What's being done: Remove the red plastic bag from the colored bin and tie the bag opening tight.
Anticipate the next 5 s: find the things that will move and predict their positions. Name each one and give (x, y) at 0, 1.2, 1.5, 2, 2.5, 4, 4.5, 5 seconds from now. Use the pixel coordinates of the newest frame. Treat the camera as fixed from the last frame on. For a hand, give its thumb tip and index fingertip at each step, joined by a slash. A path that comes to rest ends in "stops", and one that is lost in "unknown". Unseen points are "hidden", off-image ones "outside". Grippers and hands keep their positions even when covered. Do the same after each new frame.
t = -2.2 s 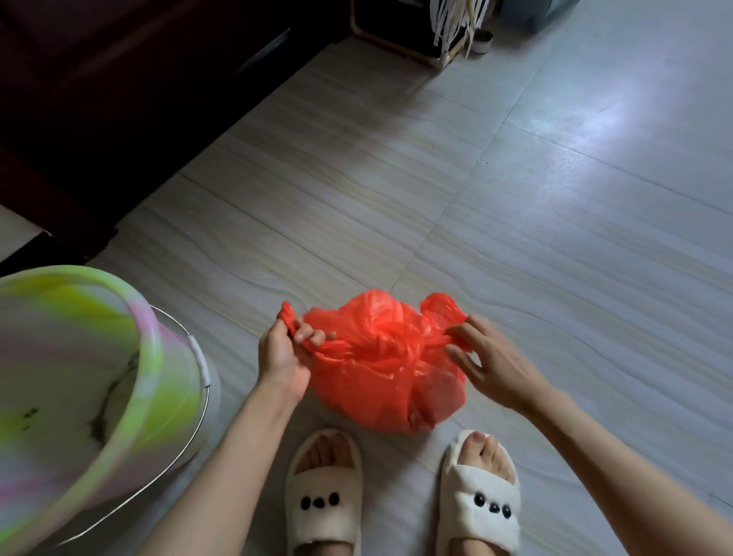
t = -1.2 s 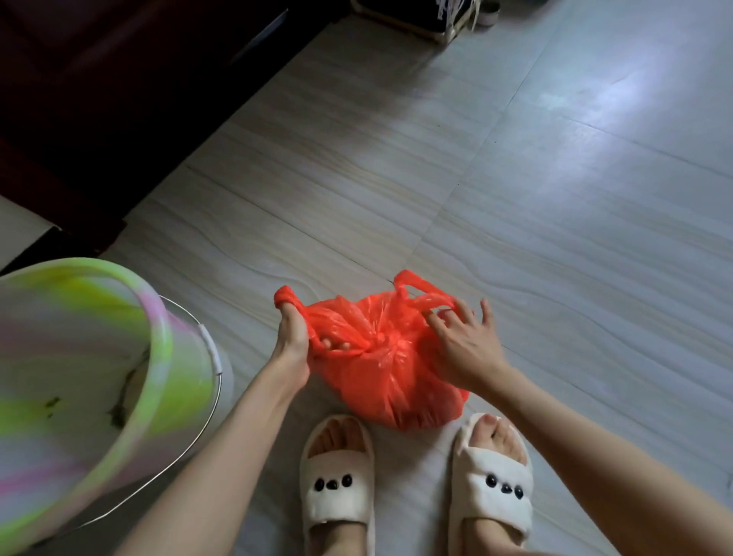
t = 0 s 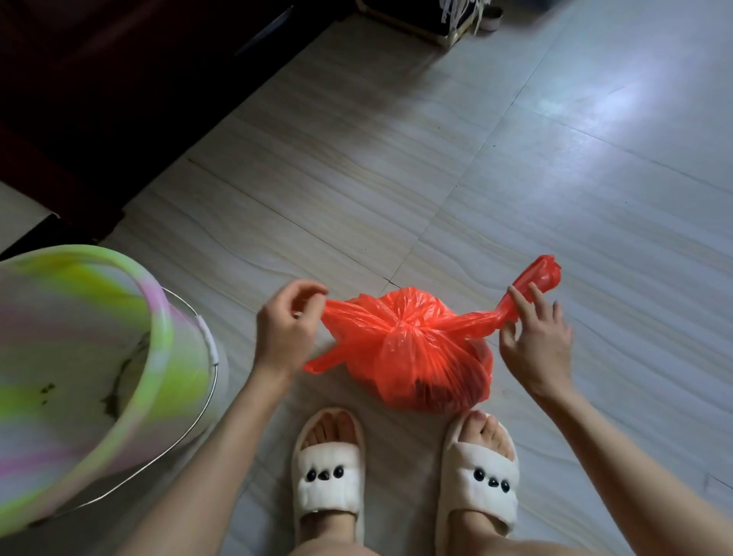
small red plastic bag: (412, 347) (411, 337) (412, 344) (406, 340) (410, 364) (395, 362) (411, 381) (415, 329)
left hand: (319, 292)/(329, 291) (396, 278)/(392, 259) (390, 299)/(378, 285) (383, 272)/(385, 298) (398, 309)/(407, 296) (407, 306)/(398, 324) (374, 301)/(393, 328) (399, 318)/(400, 312)
right hand: (505, 325)/(512, 290) (437, 318)/(435, 310) (434, 322)/(424, 312) (432, 327)/(425, 317) (439, 309)/(439, 305) (408, 324)/(396, 313) (441, 317)/(438, 329) (417, 365)/(403, 359)

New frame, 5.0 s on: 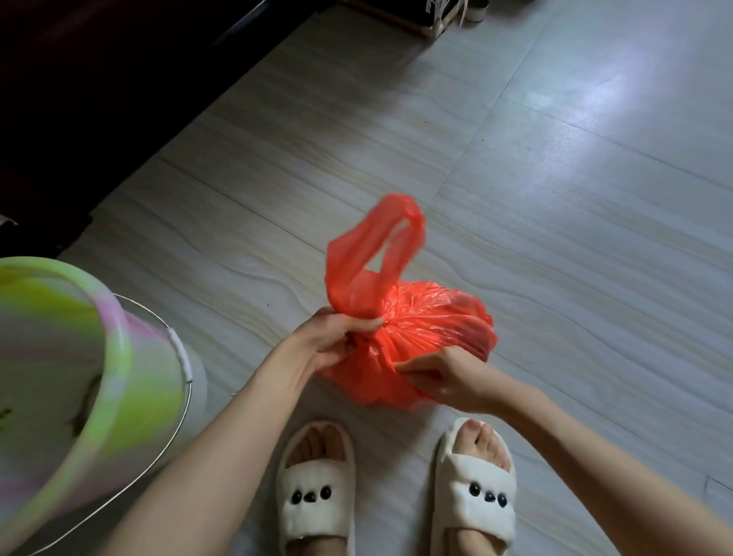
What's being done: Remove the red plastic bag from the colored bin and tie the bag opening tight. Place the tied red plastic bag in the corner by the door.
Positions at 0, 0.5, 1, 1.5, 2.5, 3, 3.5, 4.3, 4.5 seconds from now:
small red plastic bag: (403, 338) (382, 368) (381, 362) (388, 386) (385, 385) (385, 363) (393, 372) (412, 281) (473, 212)
left hand: (386, 326)/(387, 320) (356, 341)/(377, 332) (372, 331)/(376, 342) (373, 335)/(393, 316) (388, 336)/(401, 321) (376, 333)/(390, 339) (380, 349)/(383, 338) (355, 276)/(357, 279) (351, 268)/(387, 237)
right hand: (406, 377)/(391, 370) (415, 345)/(399, 320) (391, 338)/(378, 319) (400, 336)/(399, 334) (420, 339)/(411, 334) (423, 338)/(399, 327) (407, 333)/(404, 336) (465, 296)/(457, 276) (538, 226)/(527, 221)

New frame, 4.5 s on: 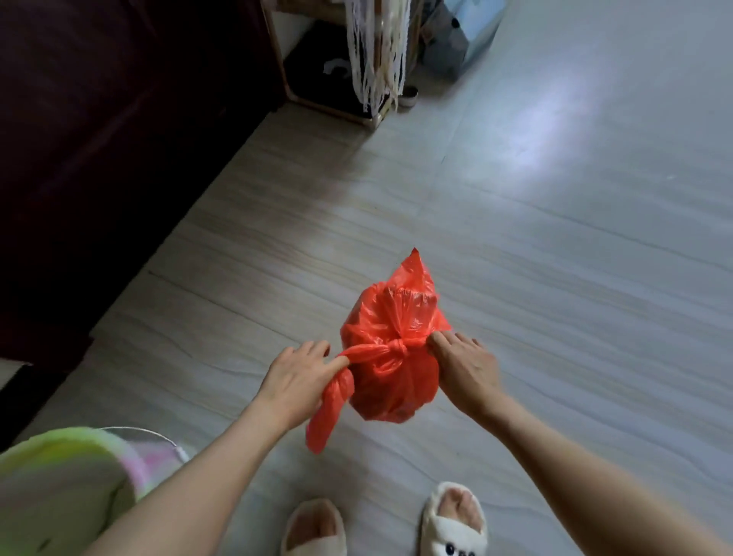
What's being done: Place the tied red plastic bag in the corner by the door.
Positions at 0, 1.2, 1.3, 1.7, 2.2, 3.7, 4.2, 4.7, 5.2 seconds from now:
small red plastic bag: (395, 350) outside outside outside outside outside outside outside outside

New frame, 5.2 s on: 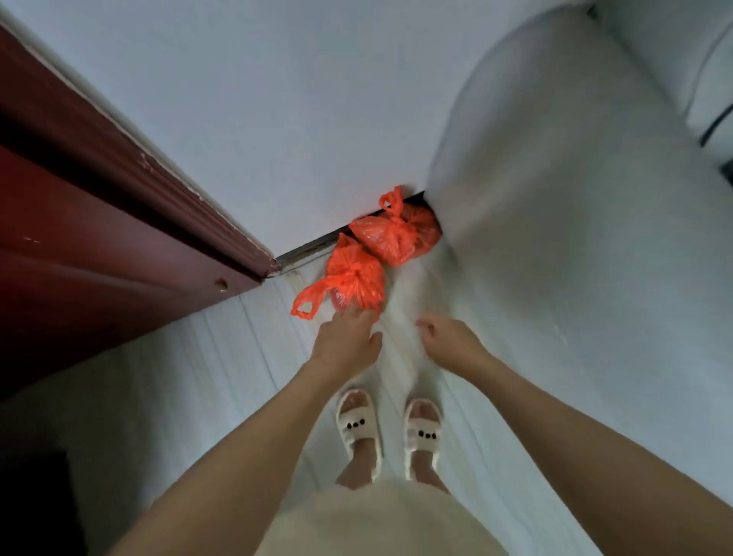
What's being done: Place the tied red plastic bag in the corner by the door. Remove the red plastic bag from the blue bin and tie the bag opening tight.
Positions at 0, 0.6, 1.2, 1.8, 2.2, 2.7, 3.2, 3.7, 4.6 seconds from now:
left hand: (376, 331)/(373, 313) outside unknown
right hand: (423, 326)/(414, 330) outside unknown

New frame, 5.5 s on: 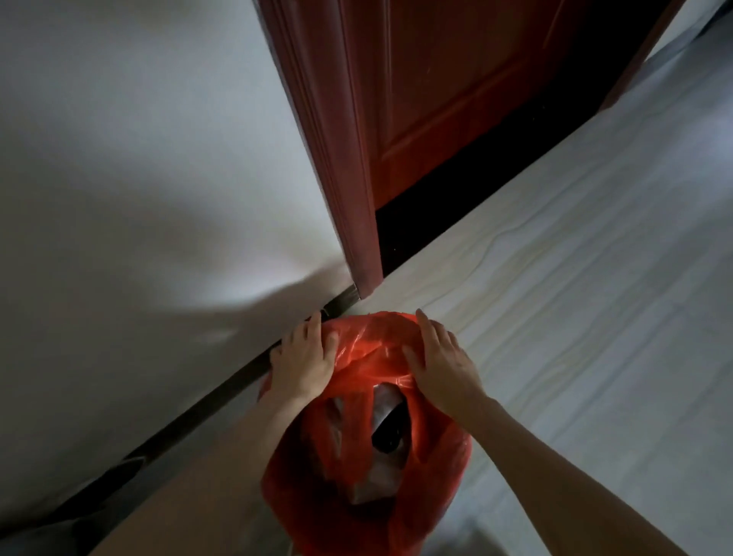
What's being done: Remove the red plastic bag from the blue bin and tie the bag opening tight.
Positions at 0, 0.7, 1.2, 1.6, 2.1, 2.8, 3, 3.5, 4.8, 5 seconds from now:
large red plastic bag: (366, 430) (431, 391) (439, 431) (438, 413) (439, 410) (436, 420) (430, 426) (435, 416) (405, 422) (399, 427)
left hand: (329, 330)/(312, 313) (444, 340)/(442, 337) (375, 388)/(374, 352) (369, 349)/(345, 308) (365, 368)/(368, 369) (364, 470)/(377, 445) (346, 424)/(361, 421) (359, 397)/(358, 381) (362, 419)/(363, 431) (328, 398)/(340, 394)
right hand: (404, 341)/(417, 308) (545, 367)/(539, 345) (521, 439)/(514, 382) (502, 408)/(498, 347) (512, 400)/(506, 388) (498, 490)/(487, 427) (505, 460)/(492, 408) (506, 430)/(495, 400) (379, 435)/(380, 382) (387, 451)/(383, 428)

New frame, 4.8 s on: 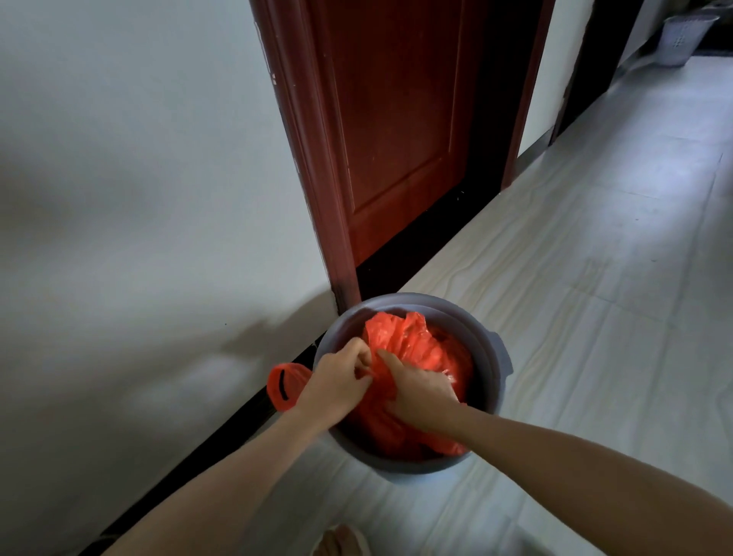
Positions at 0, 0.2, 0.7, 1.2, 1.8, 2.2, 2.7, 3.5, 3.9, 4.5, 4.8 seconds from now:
large red plastic bag: (403, 376) (399, 386) (403, 385) (395, 386) (399, 387) (443, 414) (510, 388) (533, 381) (541, 360) (513, 310) (517, 229)
blue plastic bin: (409, 390) (409, 390) (409, 390) (409, 390) (409, 390) (459, 419) (519, 407) (533, 399) (536, 381) (479, 380) (477, 369)
left hand: (365, 375)/(367, 367) (332, 368)/(342, 359) (351, 369)/(350, 360) (346, 402)/(338, 400) (324, 382)/(316, 383) (379, 385)/(373, 339) (433, 363)/(418, 346) (444, 360)/(425, 335) (473, 358)/(457, 339) (406, 322)/(412, 321) (394, 277)/(390, 275)
right hand: (382, 395)/(375, 350) (392, 405)/(385, 387) (379, 395)/(350, 343) (361, 394)/(341, 360) (367, 420)/(371, 412) (462, 468)/(458, 461) (533, 401)/(534, 412) (551, 398)/(547, 387) (527, 322)/(521, 313) (533, 230)/(547, 238) (577, 147)/(584, 158)

